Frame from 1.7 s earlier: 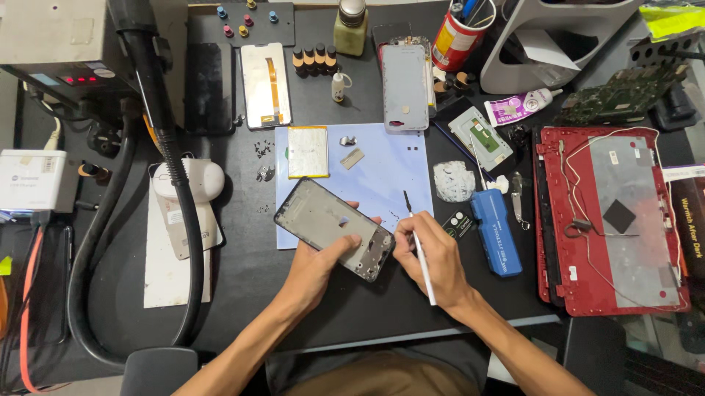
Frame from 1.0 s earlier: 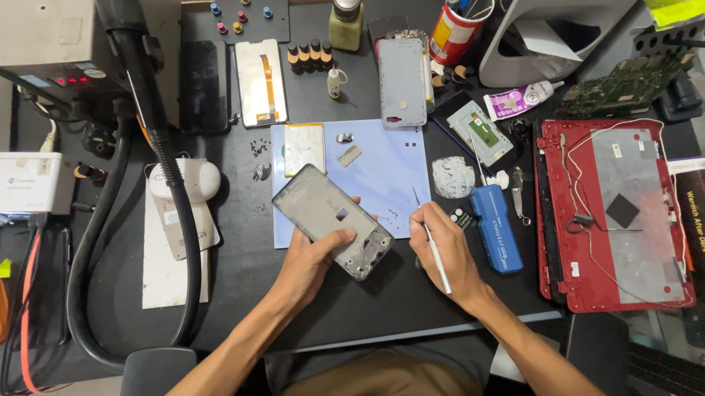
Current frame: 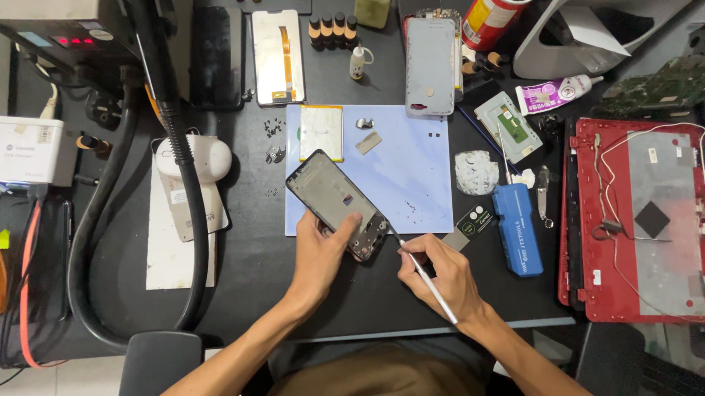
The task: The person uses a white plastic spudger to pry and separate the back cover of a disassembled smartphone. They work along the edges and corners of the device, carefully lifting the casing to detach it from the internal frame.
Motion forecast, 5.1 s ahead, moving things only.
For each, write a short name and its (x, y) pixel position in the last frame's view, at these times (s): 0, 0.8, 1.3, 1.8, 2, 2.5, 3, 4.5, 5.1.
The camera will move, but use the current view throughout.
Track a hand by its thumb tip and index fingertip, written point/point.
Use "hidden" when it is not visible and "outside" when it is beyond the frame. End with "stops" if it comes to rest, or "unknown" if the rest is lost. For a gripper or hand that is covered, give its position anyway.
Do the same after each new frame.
left hand: (354, 215)/(350, 206) (353, 211)/(349, 201) (354, 209)/(350, 199) (353, 210)/(349, 197) (354, 209)/(350, 198) (355, 210)/(349, 198) (354, 208)/(350, 195) (360, 213)/(344, 191) (362, 211)/(338, 179)

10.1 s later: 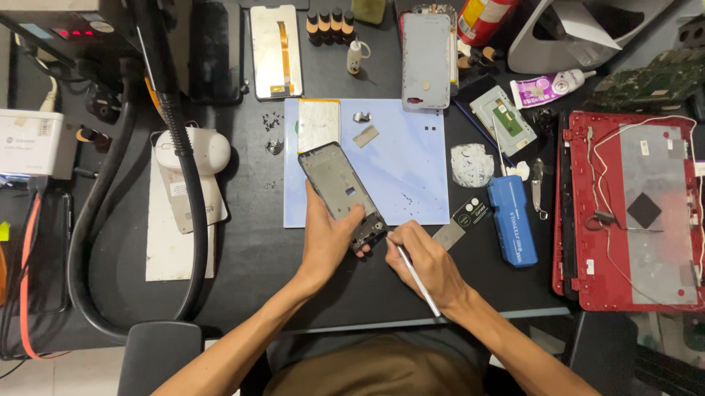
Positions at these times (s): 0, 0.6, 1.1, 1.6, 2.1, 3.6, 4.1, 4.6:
white spudger with dark tip: (411, 270) (440, 252) (431, 242) (418, 247) (443, 227) (414, 276) stops
left hand: (360, 204)/(336, 177) (360, 205)/(337, 176) (374, 225)/(355, 203) (376, 219)/(350, 186) (370, 216)/(343, 181) (364, 214)/(337, 177) stops
right hand: (392, 247)/(396, 237) (415, 224)/(416, 213) (395, 231)/(398, 223) (399, 234)/(405, 230) (423, 204)/(433, 207) (398, 260)/(403, 253) (396, 259)/(402, 252) (394, 255)/(402, 245)

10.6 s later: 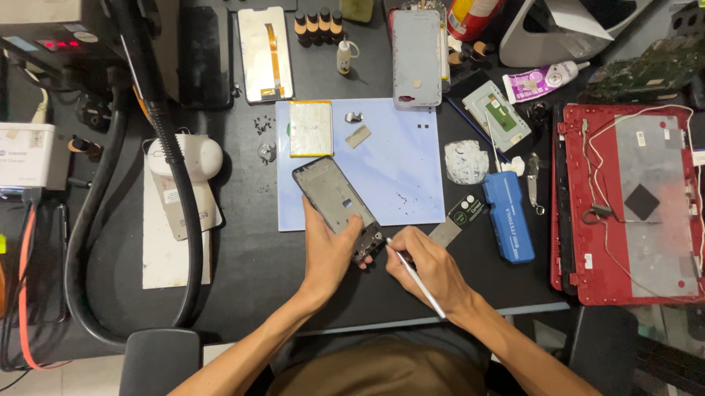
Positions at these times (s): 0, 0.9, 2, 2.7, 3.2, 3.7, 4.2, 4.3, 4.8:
white spudger with dark tip: (411, 272) (408, 266) (414, 274) (405, 268) (400, 259) (416, 273) (411, 267) (409, 265) (434, 241)
right hand: (390, 255)/(399, 249) (386, 250)/(396, 244) (391, 255)/(400, 250) (385, 249)/(393, 243) (381, 243)/(388, 235) (392, 254)/(400, 248) (391, 253)/(395, 242) (391, 250)/(395, 241) (414, 222)/(407, 213)

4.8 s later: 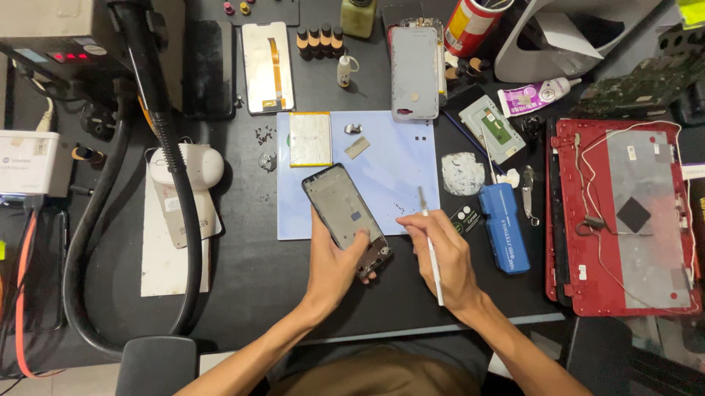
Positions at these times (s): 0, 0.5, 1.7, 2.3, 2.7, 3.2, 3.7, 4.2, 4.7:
white spudger with dark tip: (431, 247) (441, 244) (424, 269) (412, 278) stops
left hand: (363, 233)/(337, 197) (359, 227)/(333, 191) (355, 223)/(357, 228) stops
right hand: (411, 229)/(404, 220) (425, 226)/(427, 214) (402, 255)/(409, 239) (389, 261)/(396, 252) stops

